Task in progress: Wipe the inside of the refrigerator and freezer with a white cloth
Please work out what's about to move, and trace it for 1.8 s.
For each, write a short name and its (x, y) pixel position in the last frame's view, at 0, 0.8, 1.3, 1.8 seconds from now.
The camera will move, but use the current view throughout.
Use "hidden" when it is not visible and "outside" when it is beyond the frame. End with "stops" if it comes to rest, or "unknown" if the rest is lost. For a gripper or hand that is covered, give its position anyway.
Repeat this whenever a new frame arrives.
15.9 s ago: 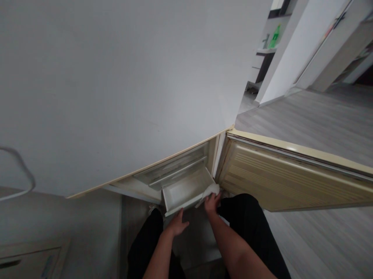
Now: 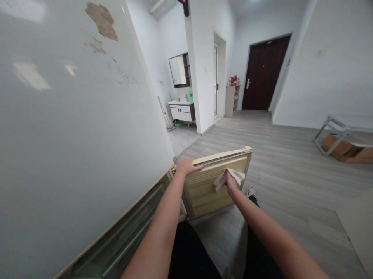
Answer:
white cloth: hidden hidden (202, 199) (243, 181)

